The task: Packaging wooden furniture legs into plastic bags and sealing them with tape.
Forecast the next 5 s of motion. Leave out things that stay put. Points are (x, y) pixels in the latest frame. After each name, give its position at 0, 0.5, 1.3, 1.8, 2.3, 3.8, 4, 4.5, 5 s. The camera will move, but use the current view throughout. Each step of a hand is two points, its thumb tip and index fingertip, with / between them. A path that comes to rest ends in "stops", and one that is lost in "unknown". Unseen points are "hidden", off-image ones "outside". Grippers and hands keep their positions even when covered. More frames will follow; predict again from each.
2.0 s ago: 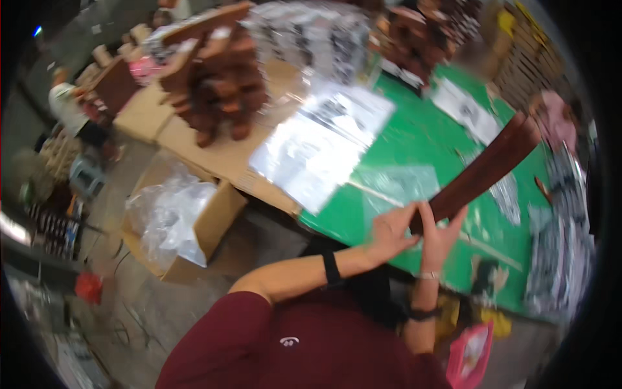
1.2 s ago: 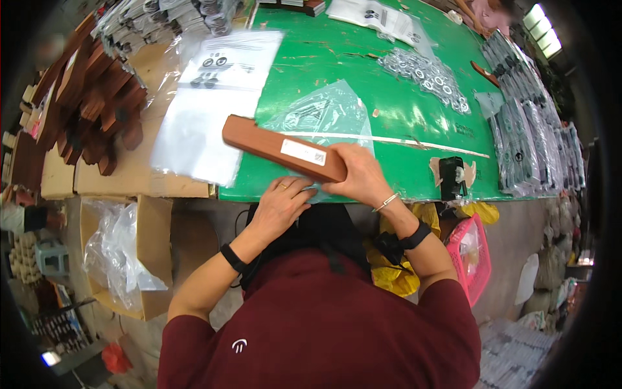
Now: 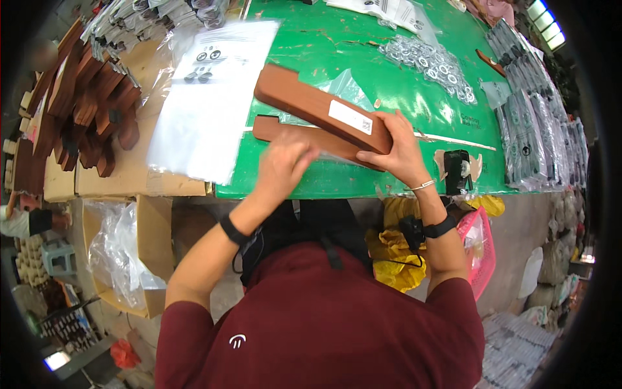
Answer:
brown wooden leg with label: (324, 109) (309, 130) (395, 81) (310, 116) (308, 133) (353, 127) stops
small clear plastic sheet: (335, 97) (335, 97) (352, 104) (325, 149) (320, 174) stops
large clear printed plastic bag: hidden hidden hidden hidden hidden (170, 52) (161, 62) (204, 121) (214, 135)
left hand: (316, 157)/(312, 151) (218, 90)/(216, 85) (333, 101)/(329, 91) (315, 185)/(331, 175) (275, 173)/(282, 162) (222, 167)/(215, 146) (226, 166)/(215, 143) (212, 165)/(204, 150) (224, 179)/(220, 177)
right hand: (360, 155)/(373, 117) (344, 165)/(354, 125) (390, 141)/(413, 116) (345, 162)/(357, 112) (349, 164)/(349, 124) (192, 16)/(188, 21) (184, 61)/(182, 61) (221, 139)/(223, 138) (240, 164)/(242, 157)

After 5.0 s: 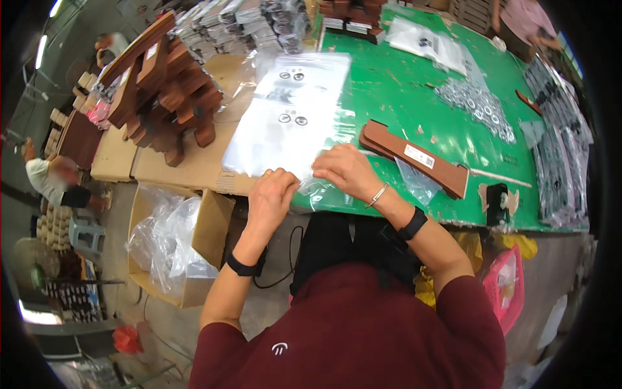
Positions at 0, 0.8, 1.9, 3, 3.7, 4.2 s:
brown wooden leg with label: (415, 157) (415, 157) (424, 194) (392, 187) (401, 142) (393, 154)
small clear plastic sheet: (417, 182) (417, 182) (422, 233) (387, 227) hidden hidden
large clear printed plastic bag: (296, 146) (308, 151) (335, 159) (389, 158) (410, 125) (408, 146)
left hand: (298, 187)/(295, 185) (297, 183)/(296, 169) (344, 172)/(342, 155) (387, 207)/(398, 180) (399, 231)/(428, 208) (354, 156)/(345, 122)
right hand: (317, 175)/(318, 170) (376, 190)/(373, 176) (444, 237)/(439, 209) (403, 207)/(393, 202) (399, 167)/(395, 160) (393, 184)/(403, 161)

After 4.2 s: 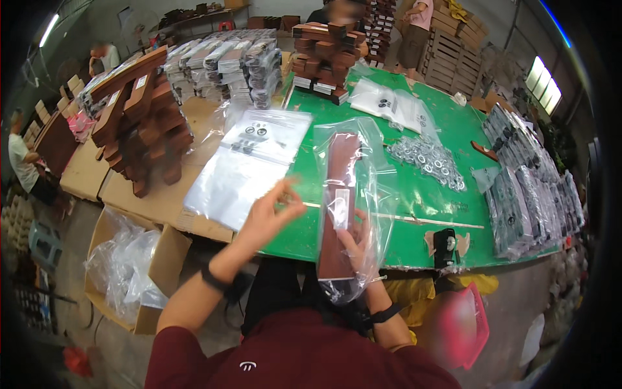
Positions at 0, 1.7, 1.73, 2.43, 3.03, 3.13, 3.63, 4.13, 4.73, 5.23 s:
brown wooden leg with label: (340, 207) (267, 187) (267, 188) (306, 223) (305, 236) (305, 236) (305, 236) (305, 236) (315, 206) (319, 210)
large clear printed plastic bag: (354, 199) (295, 188) (297, 187) (330, 217) (322, 225) (323, 223) (321, 214) (323, 211) (327, 198) (321, 198)
left hand: (301, 207)/(296, 177) (240, 160)/(244, 152) (241, 161)/(245, 154) (224, 193)/(259, 199) (250, 191)/(255, 198) (248, 184)/(256, 191) (237, 175)/(247, 180) (250, 201)/(252, 204) (244, 193)/(250, 190) (258, 209)/(254, 189)
right hand: (338, 233)/(349, 213) (396, 236)/(392, 225) (394, 236)/(388, 226) (410, 220)/(414, 216) (379, 207)/(382, 197) (385, 195)/(386, 191) (369, 195)/(375, 178) (367, 200)/(369, 192) (375, 205)/(377, 194) (382, 206)/(382, 194)

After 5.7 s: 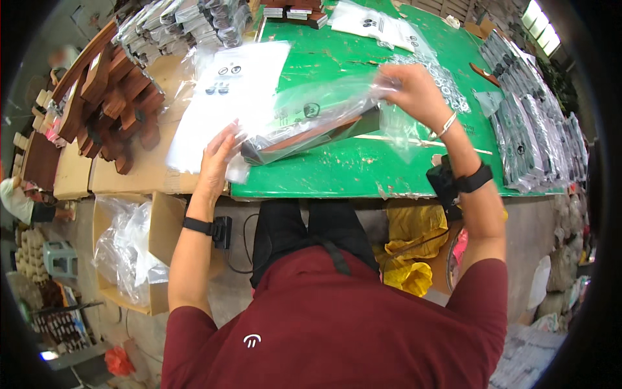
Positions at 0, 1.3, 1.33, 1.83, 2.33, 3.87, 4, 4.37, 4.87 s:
brown wooden leg with label: (313, 129) (306, 157) stops
large clear printed plastic bag: (313, 115) (326, 127) (326, 126) (326, 130) (324, 123) (318, 128) stops
small packet of metal washers: hidden hidden hidden hidden (419, 97) (375, 121) (365, 113) (354, 95) (308, 136)
left hand: (236, 135)/(238, 124) (258, 146)/(255, 153) (258, 146)/(255, 153) (251, 154)/(246, 157) (249, 151)/(234, 139) (244, 141)/(235, 152) (243, 138)/(238, 148) (246, 137)/(242, 141) (242, 138)/(237, 145)
right hand: (379, 93)/(378, 83) (381, 110)/(384, 98) (379, 112)/(381, 99) (404, 88)/(402, 66) (418, 93)/(418, 99) (371, 120)/(366, 124) (361, 115)/(348, 113) (354, 100)/(345, 90) (346, 113)/(336, 118)

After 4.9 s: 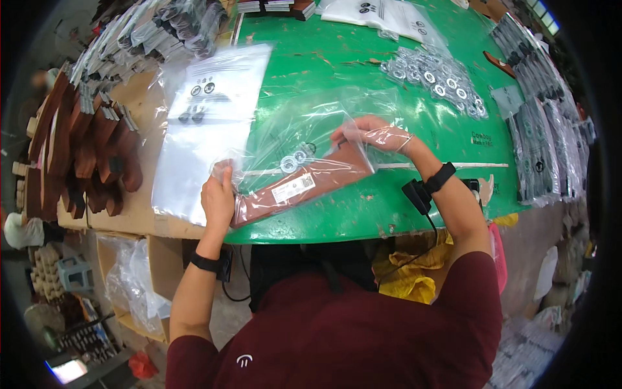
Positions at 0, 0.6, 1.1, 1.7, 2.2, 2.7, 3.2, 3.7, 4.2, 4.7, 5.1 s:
large clear printed plastic bag: (311, 146) (325, 157) (339, 150) (340, 146) (342, 149) (321, 161) (306, 170) (303, 168) stops
left hand: (229, 168)/(226, 172) (284, 162)/(281, 140) (359, 178)/(361, 147) (364, 179)/(353, 137) (368, 177)/(355, 133) (365, 174)/(352, 128) (311, 129)/(311, 112) (342, 183)/(349, 173) (344, 184)/(345, 178) (340, 192)/(345, 182) (345, 196)/(342, 181)
right hand: (344, 135)/(334, 137) (392, 151)/(377, 141) (414, 170)/(425, 151) (405, 161)/(424, 151) (416, 148)/(419, 148) (369, 160)/(374, 161) (319, 194)/(323, 179) (321, 206)/(323, 187) (354, 125)/(333, 108) (338, 121)/(346, 113) (333, 124)/(351, 124)

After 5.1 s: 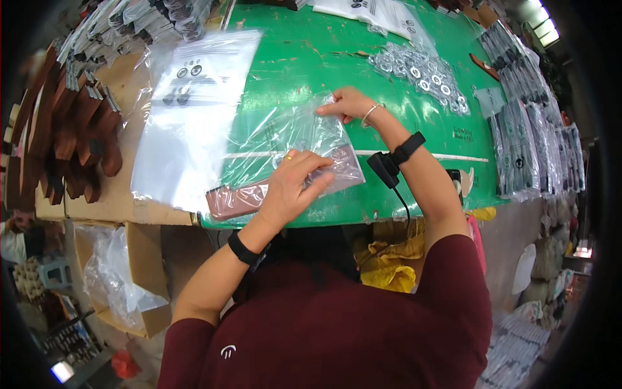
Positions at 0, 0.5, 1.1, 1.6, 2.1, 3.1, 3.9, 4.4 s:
brown wooden leg with label: (284, 189) (284, 189) (290, 183) (294, 189) (286, 182) (294, 192) (297, 190) (316, 190)
large clear printed plastic bag: (284, 156) (284, 153) (289, 166) (290, 175) (287, 173) (293, 185) (294, 184) (318, 185)
left hand: (330, 181)/(326, 166) (318, 180)/(318, 172) (310, 167)/(310, 165) (332, 187)/(348, 171) (324, 206)/(334, 202) (335, 187)/(331, 175) (339, 190)/(353, 171) (338, 200)/(361, 179)
right hand: (316, 112)/(334, 113) (325, 100)/(325, 101) (352, 187)/(353, 175) (345, 196)/(348, 183) (350, 195)/(353, 196) (355, 175)/(364, 181) (354, 202)/(361, 179) (447, 206)/(460, 202)

